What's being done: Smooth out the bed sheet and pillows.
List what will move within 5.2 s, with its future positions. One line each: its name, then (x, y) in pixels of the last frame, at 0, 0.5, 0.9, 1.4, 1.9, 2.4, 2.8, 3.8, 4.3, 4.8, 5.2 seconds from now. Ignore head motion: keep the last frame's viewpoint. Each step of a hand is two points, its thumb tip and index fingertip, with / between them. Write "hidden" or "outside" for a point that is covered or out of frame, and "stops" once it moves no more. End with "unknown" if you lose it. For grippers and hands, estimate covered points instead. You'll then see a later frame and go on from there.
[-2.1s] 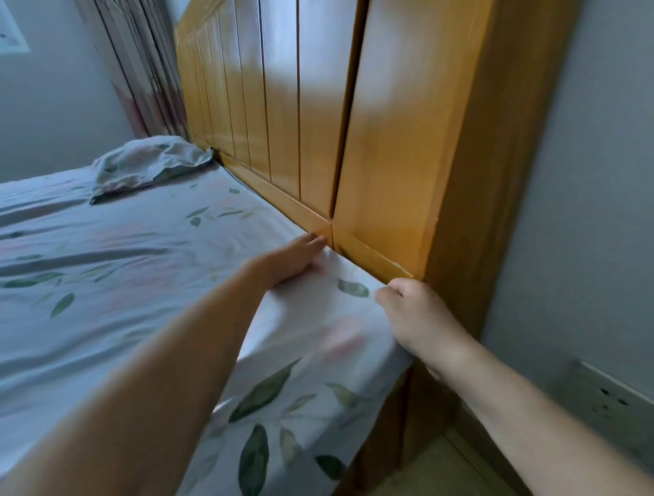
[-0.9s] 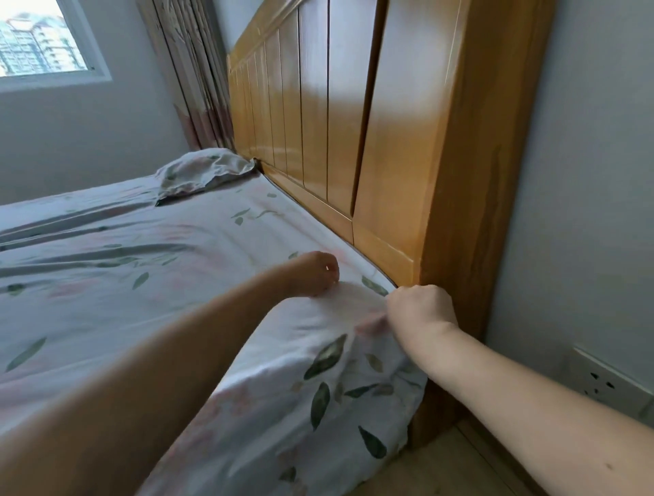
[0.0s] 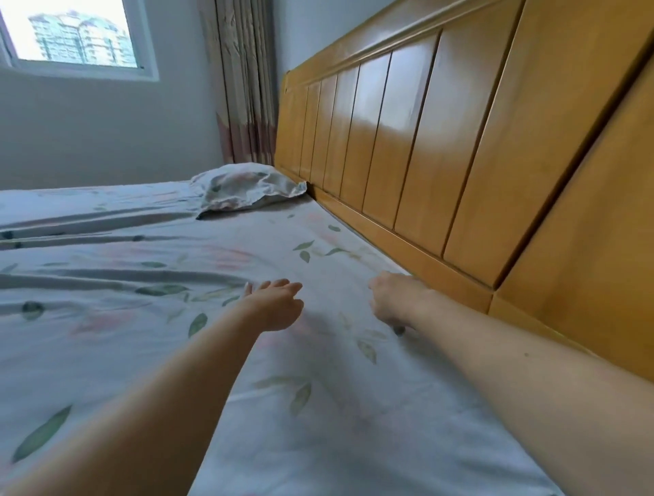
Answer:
floral bed sheet: (143, 266) (173, 252) (192, 249) (189, 251) (185, 248) (191, 255) (182, 255) (166, 250) (162, 253) (151, 263) (127, 277)
left hand: (299, 297)/(301, 280) (322, 264)/(318, 258) (328, 258)/(322, 248) (326, 265)/(321, 251) (315, 227)/(312, 221) (310, 247)/(304, 237) (310, 247)/(303, 238) (267, 250)/(253, 240) (254, 258)/(238, 251) (260, 272)/(232, 266) (266, 300)/(227, 294)
right hand: (384, 302)/(378, 298) (355, 249)/(352, 248) (342, 232)/(343, 227) (333, 234)/(334, 223) (342, 236)/(341, 233) (328, 227)/(332, 213) (310, 228)/(319, 219) (297, 240)/(300, 230) (287, 236)/(294, 222) (327, 264)/(339, 253) (323, 256)/(330, 253)

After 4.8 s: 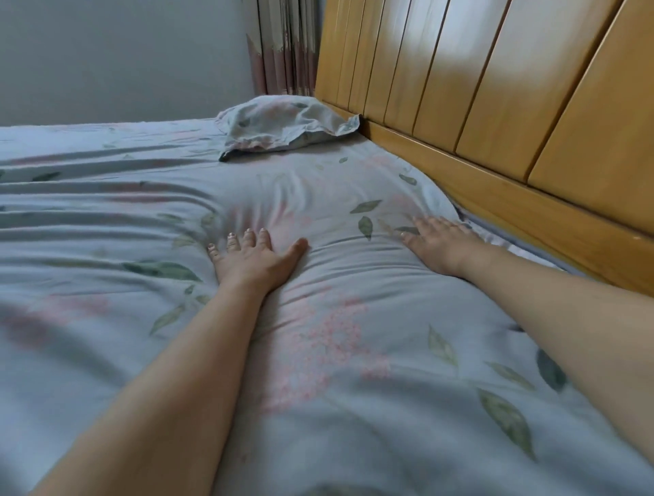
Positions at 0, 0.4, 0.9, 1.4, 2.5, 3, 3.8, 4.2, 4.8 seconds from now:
floral bed sheet: (153, 220) (102, 246) (57, 301) outside hidden hidden hidden (111, 288) (111, 288)
left hand: (304, 242)/(262, 229) (314, 291)/(254, 272) (341, 371)/(257, 329) outside/(264, 471) outside unknown
right hand: (403, 234)/(417, 217) (411, 223)/(416, 219) (367, 332)/(377, 278) (499, 459)/(492, 353) unknown

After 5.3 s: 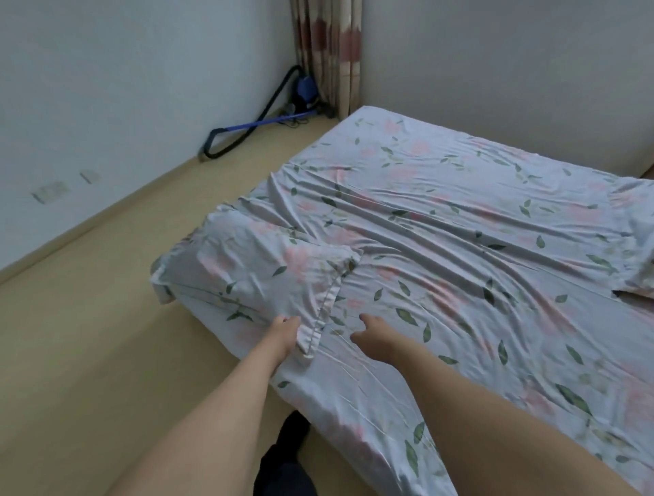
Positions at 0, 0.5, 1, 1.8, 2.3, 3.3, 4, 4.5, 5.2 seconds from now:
floral pillow: (255, 274) (255, 266) (247, 273) (317, 281) (542, 394) outside outside outside outside
left hand: (297, 320)/(291, 322) (276, 288)/(276, 294) (272, 303)/(274, 308) (244, 212)/(241, 216) (513, 258)/(501, 273) outside outside outside outside
right hand: (354, 332)/(362, 312) (300, 264)/(307, 253) (301, 266)/(302, 269) (331, 223)/(343, 229) outside outside outside outside outside

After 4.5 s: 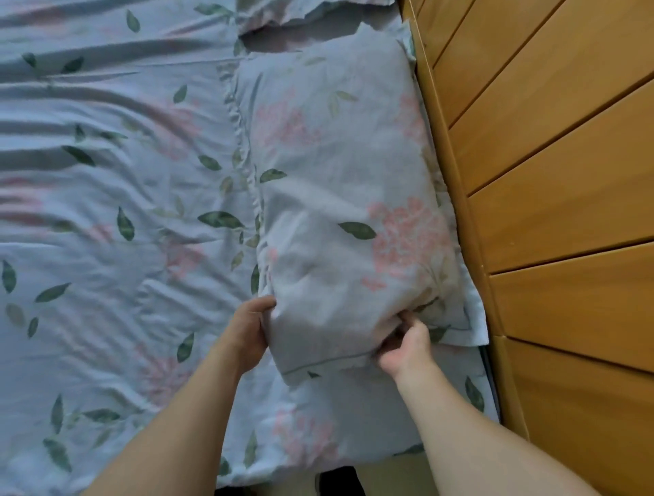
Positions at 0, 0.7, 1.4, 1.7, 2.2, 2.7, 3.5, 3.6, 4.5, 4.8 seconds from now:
floral bed sheet: (123, 205) (123, 205) outside outside outside outside outside outside outside outside
floral pillow: (347, 199) (337, 218) (273, 263) stops
left hand: (279, 303)/(291, 294) (245, 389)/(245, 394) outside outside outside outside outside outside outside outside
right hand: (392, 306)/(381, 302) (362, 385)/(366, 392) (146, 487)/(156, 463) outside outside outside outside outside outside outside

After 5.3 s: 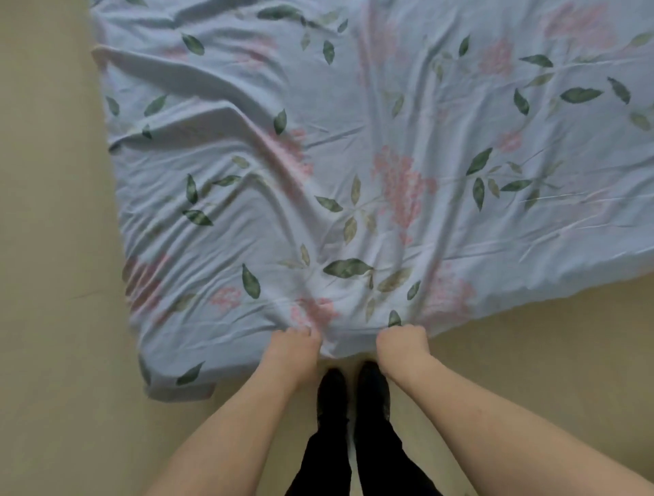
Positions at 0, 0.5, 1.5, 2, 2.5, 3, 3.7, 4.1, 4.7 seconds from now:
floral bed sheet: (388, 143) (333, 165) (231, 183) (207, 198) (206, 240) (124, 297) (32, 314) (19, 311) (76, 301)
left hand: (306, 350)/(312, 338) (172, 347)/(175, 337) (173, 281)/(176, 249) (173, 278)/(176, 246) (173, 282)/(175, 250) (146, 342)/(168, 313) (65, 296)/(90, 290) (73, 300)/(92, 294) (121, 368)/(128, 346)
right hand: (391, 348)/(386, 342) (233, 363)/(237, 351) (201, 296)/(229, 276) (200, 295)/(230, 273) (206, 298)/(226, 279) (144, 368)/(183, 348) (92, 382)/(100, 397) (90, 385)/(89, 408) (184, 393)/(184, 408)

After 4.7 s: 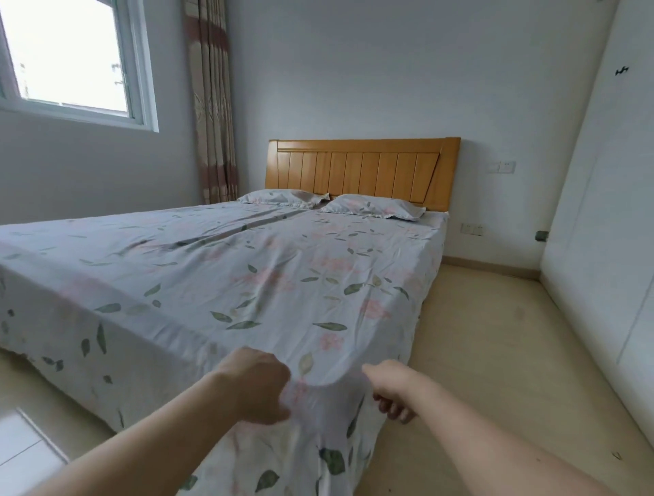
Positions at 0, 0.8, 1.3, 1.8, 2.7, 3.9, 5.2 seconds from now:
floral bed sheet: (266, 256) (275, 269) (240, 254) (253, 237) (241, 236) (158, 229) (220, 239)
left hand: (288, 404)/(275, 389) (319, 430)/(310, 441) (235, 356)/(232, 342) (262, 268)/(269, 266) (200, 257)/(197, 254) (103, 262)/(98, 256) (197, 248)/(203, 244)
right hand: (364, 369)/(377, 402) (384, 363)/(382, 368) (278, 316)/(295, 302) (303, 277)/(309, 284) (243, 257)/(255, 251) (152, 258)/(170, 250) (195, 256)/(210, 254)

